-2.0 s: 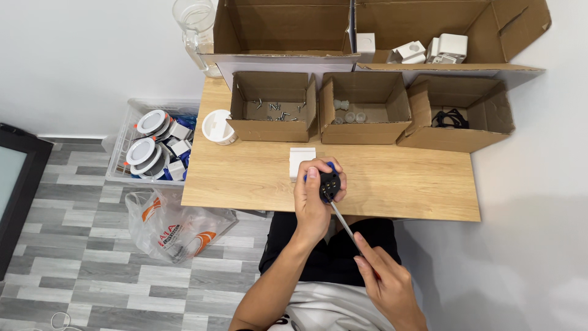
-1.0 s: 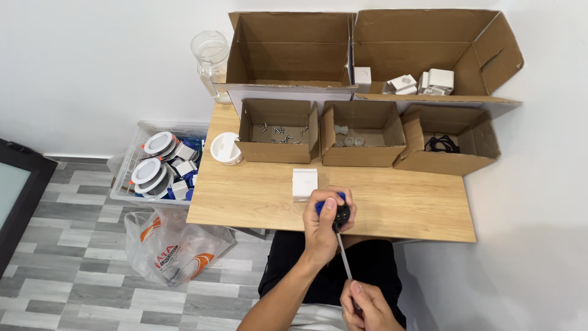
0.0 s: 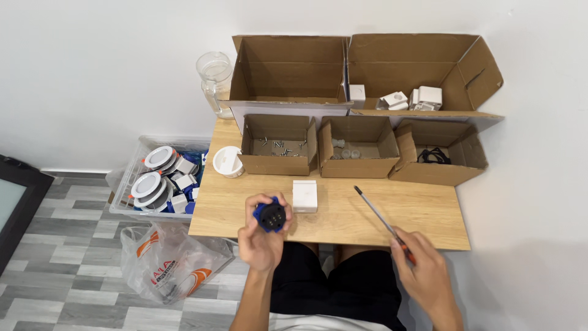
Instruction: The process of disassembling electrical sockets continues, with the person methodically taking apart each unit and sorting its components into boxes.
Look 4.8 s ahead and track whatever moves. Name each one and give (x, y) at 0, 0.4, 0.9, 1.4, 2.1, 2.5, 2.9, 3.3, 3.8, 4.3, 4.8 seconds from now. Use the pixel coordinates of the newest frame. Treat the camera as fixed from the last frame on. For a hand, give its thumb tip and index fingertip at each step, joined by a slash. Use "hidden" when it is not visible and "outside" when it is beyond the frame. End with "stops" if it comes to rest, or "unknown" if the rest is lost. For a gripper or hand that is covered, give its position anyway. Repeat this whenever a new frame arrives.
blue and black socket with flip lid: (270, 215) (276, 230) (284, 237) (301, 220) (331, 212) (339, 222) stops
orange-handled screwdriver: (390, 230) (378, 211) (375, 209) (375, 208) (416, 228) stops
left hand: (256, 221)/(269, 205) (277, 245)/(271, 210) (289, 252)/(287, 218) (291, 226)/(301, 202) (310, 197)/(338, 194) (321, 206)/(351, 210) stops
right hand: (395, 245)/(392, 229) (380, 222)/(381, 206) (375, 217)/(376, 202) (373, 220)/(378, 203) (328, 231)/(331, 200) (359, 189)/(354, 205) (356, 181)/(353, 202) stops

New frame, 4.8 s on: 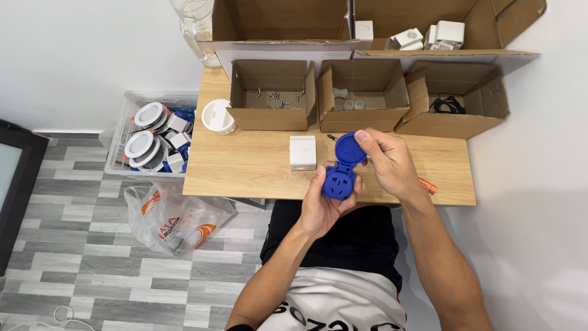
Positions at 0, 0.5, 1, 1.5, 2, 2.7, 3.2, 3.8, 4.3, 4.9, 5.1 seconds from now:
blue and black socket with flip lid: (339, 181) (342, 183) (341, 178) (334, 180) (339, 190) (338, 191) (337, 188) (353, 195) (357, 197) (346, 181) (347, 177)
left hand: (321, 166)/(355, 165) (324, 167)/(350, 170) (317, 163)/(346, 165) (316, 167)/(344, 156) (327, 199)/(335, 167) (318, 194)/(338, 159) (315, 185)/(333, 150) (339, 192)/(347, 171) (343, 193)/(351, 167) (329, 184)/(336, 164) (336, 190)/(338, 161)
right hand: (360, 133)/(357, 159) (366, 137)/(361, 162) (348, 195)/(346, 167) (332, 201)/(337, 175) (342, 201)/(348, 176) (349, 198)/(349, 215) (344, 208)/(363, 192) (348, 194)/(371, 186) (357, 186)/(366, 186) (342, 202)/(355, 172) (344, 195)/(359, 176)

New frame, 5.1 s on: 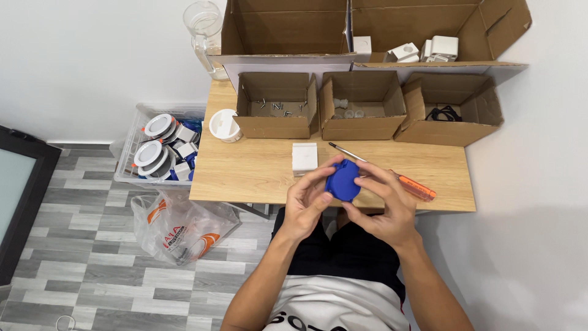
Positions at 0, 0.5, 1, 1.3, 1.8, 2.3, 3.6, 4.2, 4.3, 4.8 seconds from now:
blue and black socket with flip lid: (344, 181) (348, 167) outside hidden hidden hidden hidden hidden hidden hidden
empty white socket housing: (305, 158) (305, 158) (305, 158) (305, 158) (305, 158) (324, 178) (341, 201) (343, 205) (343, 202) (346, 207)
left hand: (334, 193)/(335, 166) (364, 184)/(362, 146) (326, 5)/outside (323, 18)/(315, 2) (310, 158)/(306, 139) (332, 197)/(323, 163) (339, 228)/(333, 177) (340, 223)/(334, 185) (340, 227)/(334, 186) (345, 242)/(334, 180)
right hand: (341, 198)/(355, 179) (357, 179)/(352, 181) (352, 195)/(357, 185) (347, 198)/(352, 190) (340, 196)/(340, 183) (341, 193)/(348, 162) (349, 212)/(351, 177) (344, 231)/(351, 190) (344, 237)/(354, 182) (349, 220)/(353, 180)

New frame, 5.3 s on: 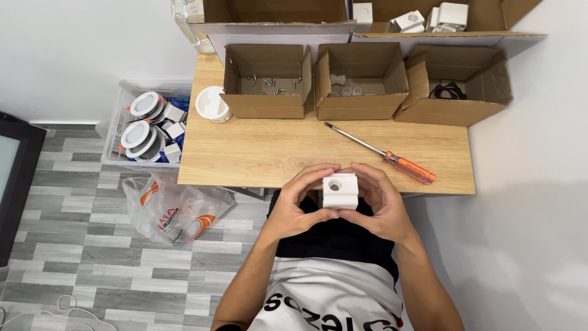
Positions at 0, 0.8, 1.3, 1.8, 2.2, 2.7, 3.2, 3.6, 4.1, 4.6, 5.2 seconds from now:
empty white socket housing: (340, 191) (339, 185) (338, 190) (339, 189) (338, 190) (335, 195) (335, 184) (422, 1) (386, 29) stops
left hand: (341, 217)/(335, 169) (333, 199)/(326, 162) (330, 206)/(324, 168) (331, 213)/(322, 170) (329, 214)/(319, 171) (326, 213)/(319, 184) (328, 220)/(307, 163) (338, 251)/(346, 220) (332, 243)/(335, 221) (266, 202)/(302, 191) (155, 221)/(176, 207)
right hand: (341, 215)/(353, 165) (337, 200)/(358, 166) (336, 207)/(356, 168) (338, 207)/(358, 166) (338, 208)/(356, 167) (374, 220)/(357, 153) (338, 197)/(336, 167) (402, 27)/outside (448, 19)/outside (268, 260)/(272, 216) (301, 257)/(293, 241)

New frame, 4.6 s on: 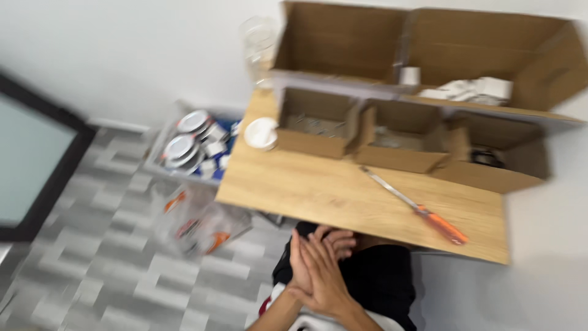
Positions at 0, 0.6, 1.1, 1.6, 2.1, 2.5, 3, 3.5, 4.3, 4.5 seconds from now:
white socket unit with blue lid: (208, 167) (208, 167) (208, 167) (198, 163) (187, 157) (186, 168) (337, 204) (367, 202) stops
white plastic cable gland: hidden hidden hidden hidden hidden hidden (329, 201) (361, 198) stops
left hand: (295, 231)/(332, 227) (187, 230)/(208, 220) (211, 165)/(200, 159) (210, 169)/(212, 164) (196, 162)/(181, 155) (198, 176)/(177, 156) (341, 225)/(338, 186) (365, 211)/(372, 188) (372, 208)/(373, 190) (371, 209)/(358, 204)
right hand: (289, 289)/(300, 245) (318, 294)/(311, 275) (369, 260)/(371, 253) (389, 292)/(392, 281) (376, 270)/(378, 259) (366, 263)/(366, 247) (350, 226)/(360, 190) (368, 217)/(376, 190) stops

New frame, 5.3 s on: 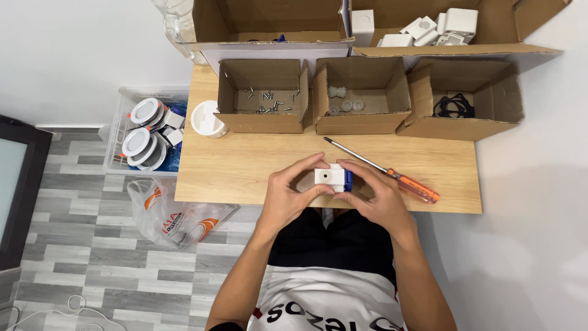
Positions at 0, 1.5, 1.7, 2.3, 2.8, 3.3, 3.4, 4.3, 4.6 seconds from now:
orange-handled screwdriver: (386, 172) (386, 172) (386, 172) (386, 172) (386, 172) (386, 172) (386, 172) (434, 207) (422, 225)
white socket unit with blue lid: (333, 178) (331, 188) (330, 190) (328, 191) (329, 191) (333, 187) (333, 187) (327, 180) (320, 178)
white plastic cable gland: (324, 176) (309, 155) (308, 149) (306, 141) (318, 133) (356, 94) (356, 87) hidden hidden
left hand: (335, 190)/(325, 159) (300, 157)/(299, 134) (295, 152)/(302, 133) (296, 148)/(298, 136) (311, 140)/(306, 130) (357, 109)/(358, 100) (357, 101)/(358, 91) (338, 196)/(339, 179) (334, 193)/(334, 176)
right hand: (336, 193)/(339, 165) (334, 199)/(339, 170) (334, 200)/(338, 172) (331, 200)/(337, 171) (332, 201)/(338, 171) (394, 195)/(414, 170) (394, 192)/(416, 167) (465, 228)/(471, 217) (458, 237)/(462, 231)

